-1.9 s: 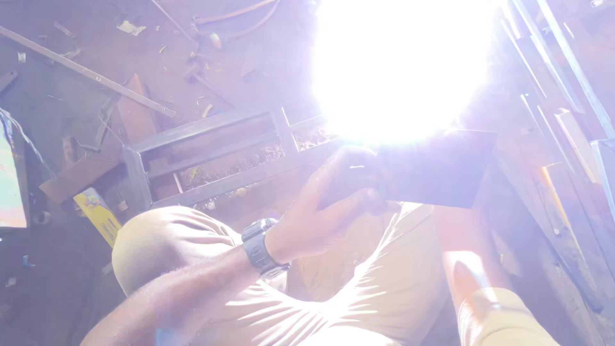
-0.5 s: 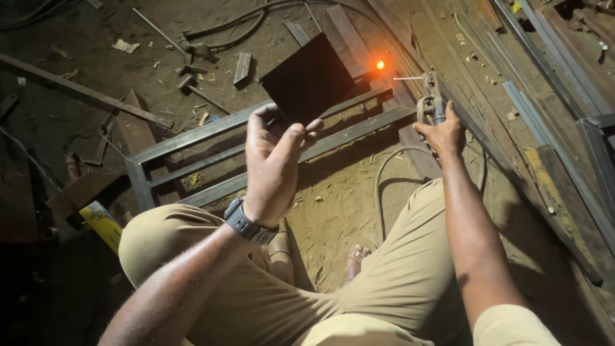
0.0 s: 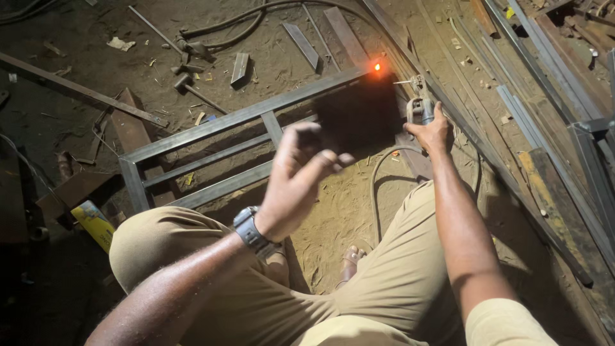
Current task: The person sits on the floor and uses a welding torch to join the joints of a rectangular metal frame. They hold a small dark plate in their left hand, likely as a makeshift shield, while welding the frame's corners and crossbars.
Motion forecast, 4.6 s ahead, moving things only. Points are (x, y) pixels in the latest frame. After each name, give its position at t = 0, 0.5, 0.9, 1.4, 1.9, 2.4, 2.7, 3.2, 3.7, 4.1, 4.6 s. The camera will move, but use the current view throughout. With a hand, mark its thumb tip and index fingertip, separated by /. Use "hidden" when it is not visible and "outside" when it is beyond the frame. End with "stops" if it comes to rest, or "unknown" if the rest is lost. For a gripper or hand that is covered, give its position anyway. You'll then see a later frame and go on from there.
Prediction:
dark rectangular welding glass: (357, 115) (411, 167) (409, 166) (407, 166) (406, 163) (322, 102) (324, 106) (395, 144) (401, 162) (406, 164) (328, 93)
welding electrode holder: (422, 103) (419, 104) (416, 105) (417, 105) (420, 105) (432, 103) (431, 104) (425, 98) (423, 100) (401, 108) (442, 99)
left hand: (328, 156)/(325, 134) (362, 193)/(366, 167) (362, 192)/(365, 168) (360, 192)/(364, 168) (360, 190)/(363, 168) (317, 144)/(307, 126) (318, 146)/(308, 129) (350, 178)/(350, 152) (353, 187)/(359, 164) (356, 189)/(363, 165) (316, 141)/(305, 120)
right hand: (410, 124)/(439, 109) (404, 126)/(433, 100) (401, 125)/(435, 99) (403, 125)/(433, 102) (409, 119)/(438, 105) (415, 124)/(447, 109) (414, 125)/(449, 107) (419, 111)/(428, 107) (408, 122)/(443, 102) (403, 129)/(422, 103) (424, 120)/(450, 107)

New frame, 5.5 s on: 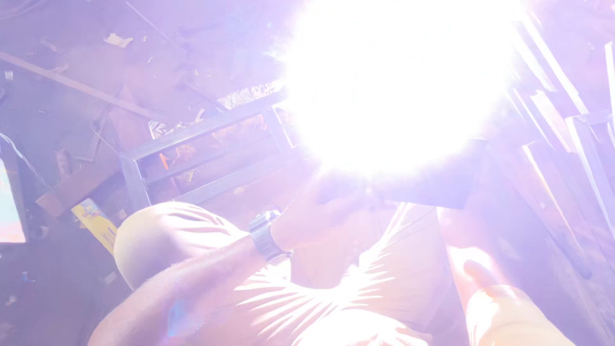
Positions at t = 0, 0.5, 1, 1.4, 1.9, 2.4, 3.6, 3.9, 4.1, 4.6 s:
dark rectangular welding glass: (428, 175) (423, 167) (419, 166) (395, 141) (335, 100) (439, 182) (419, 169) (348, 110) (332, 94) (331, 98)
welding electrode holder: (425, 103) (416, 104) (415, 103) (422, 94) (421, 99) (423, 102) (435, 112) (438, 115) (441, 118) (427, 122)
left hand: (368, 195)/(372, 174) (367, 191)/(376, 167) (365, 191)/(372, 166) (352, 174)/(354, 152) (323, 145)/(312, 123) (382, 203)/(390, 179) (366, 190)/(371, 166) (329, 149)/(324, 129) (317, 140)/(307, 117) (316, 143)/(306, 119)
right hand: (404, 124)/(433, 99) (402, 121)/(432, 101) (400, 125)/(426, 105) (421, 103)/(419, 106) (405, 122)/(441, 103) (407, 122)/(433, 103) (410, 126)/(432, 109) (420, 133)/(448, 122) (421, 138)/(459, 125) (412, 144)/(436, 132)

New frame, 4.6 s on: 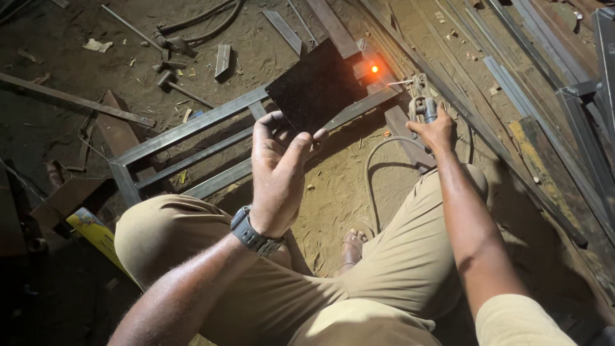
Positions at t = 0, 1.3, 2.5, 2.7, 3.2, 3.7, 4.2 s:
dark rectangular welding glass: (314, 89) (421, 167) (398, 135) (423, 159) (418, 160) (418, 161) (381, 120)
welding electrode holder: (422, 100) (423, 104) (421, 86) (426, 100) (419, 99) (418, 94) (431, 93)
left hand: (306, 137)/(293, 114) (369, 193)/(375, 167) (356, 172)/(354, 145) (367, 188)/(373, 162) (368, 189)/(373, 164) (366, 189)/(369, 162) (343, 167)/(335, 138)
right hand: (408, 125)/(432, 109) (408, 119)/(430, 98) (411, 117)/(438, 96) (411, 117)/(434, 97) (407, 116)/(422, 102) (405, 119)/(434, 94) (419, 108)/(434, 99)

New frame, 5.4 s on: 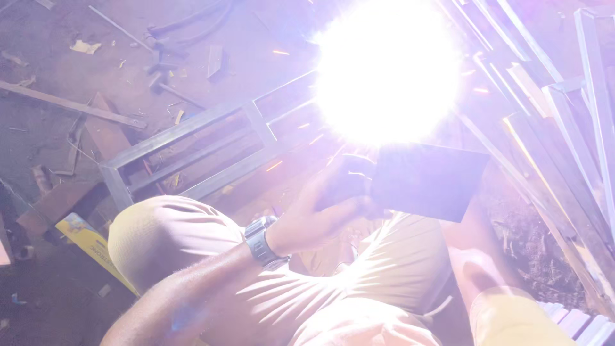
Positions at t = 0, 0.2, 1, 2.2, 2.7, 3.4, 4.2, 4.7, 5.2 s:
dark rectangular welding glass: (428, 181) (427, 183) (416, 180) (416, 174) (412, 172) (401, 159) (350, 116) (423, 178) (411, 177)
welding electrode holder: (422, 115) (420, 116) (418, 110) (415, 104) (413, 105) (420, 99) (421, 103) stops
left hand: (366, 206)/(375, 176) (365, 206)/(376, 178) (355, 204)/(366, 177) (358, 196)/(367, 171) (358, 196)/(366, 171) (350, 186)/(353, 161) (329, 160)/(321, 135) (369, 201)/(379, 174) (358, 199)/(371, 174)
right hand: (411, 131)/(427, 119) (409, 132)/(427, 119) (405, 128)/(427, 114) (405, 125)/(422, 113) (401, 124)/(420, 106) (405, 123)/(425, 106) (413, 124)/(436, 105) (412, 125)/(434, 107) (405, 124)/(431, 104)

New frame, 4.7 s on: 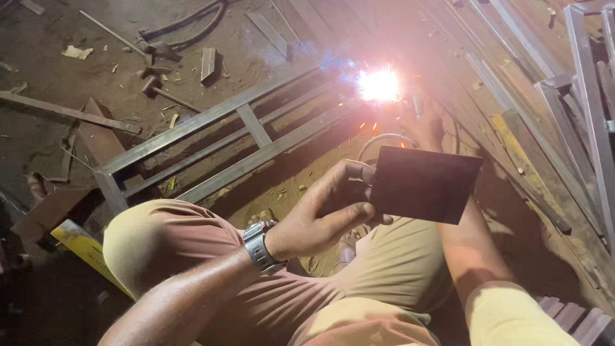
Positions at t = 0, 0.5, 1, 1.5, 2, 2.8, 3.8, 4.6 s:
dark rectangular welding glass: (425, 184) (412, 182) (340, 112) (365, 126) (415, 178) (412, 179) (408, 179) (261, 74)
welding electrode holder: (411, 102) (408, 103) (415, 101) (417, 102) (412, 104) (408, 103) (405, 103) (400, 80)
left hand: (369, 208)/(378, 180) (357, 206)/(369, 179) (322, 157)/(313, 135) (335, 169)/(330, 143) (359, 202)/(370, 174) (355, 202)/(366, 176) (354, 207)/(360, 195) (249, 115)/(238, 96)
right hand: (403, 122)/(424, 104) (395, 121)/(421, 100) (402, 122)/(424, 108) (402, 121)/(430, 103) (398, 124)/(423, 104) (396, 122)/(413, 110) (392, 121)/(407, 106) (385, 107)/(415, 81)

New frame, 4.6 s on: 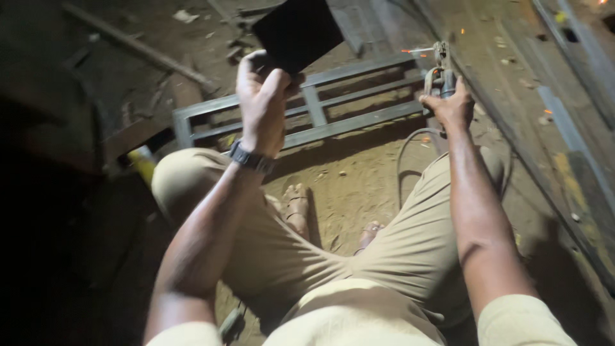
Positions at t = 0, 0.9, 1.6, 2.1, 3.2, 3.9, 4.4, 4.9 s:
dark rectangular welding glass: (298, 34) (261, 74) (222, 73) (323, 77) (327, 78) (331, 82) (331, 83) (325, 84)
welding electrode holder: (442, 72) (362, 80) (347, 75) (334, 66) (331, 68) (336, 72) stops
left hand: (281, 71)/(274, 52) (259, 106)/(246, 94) (232, 102)/(220, 98) (300, 110)/(293, 92) (304, 110)/(297, 92) (306, 112)/(300, 94) (307, 113)/(300, 94) (301, 114)/(294, 97)
right hand: (421, 99)/(458, 75) (359, 111)/(376, 81) (344, 104)/(364, 71) (350, 86)/(351, 77) (342, 90)/(346, 78) (340, 91)/(347, 77) (340, 95)/(348, 79) (345, 94)/(356, 76)

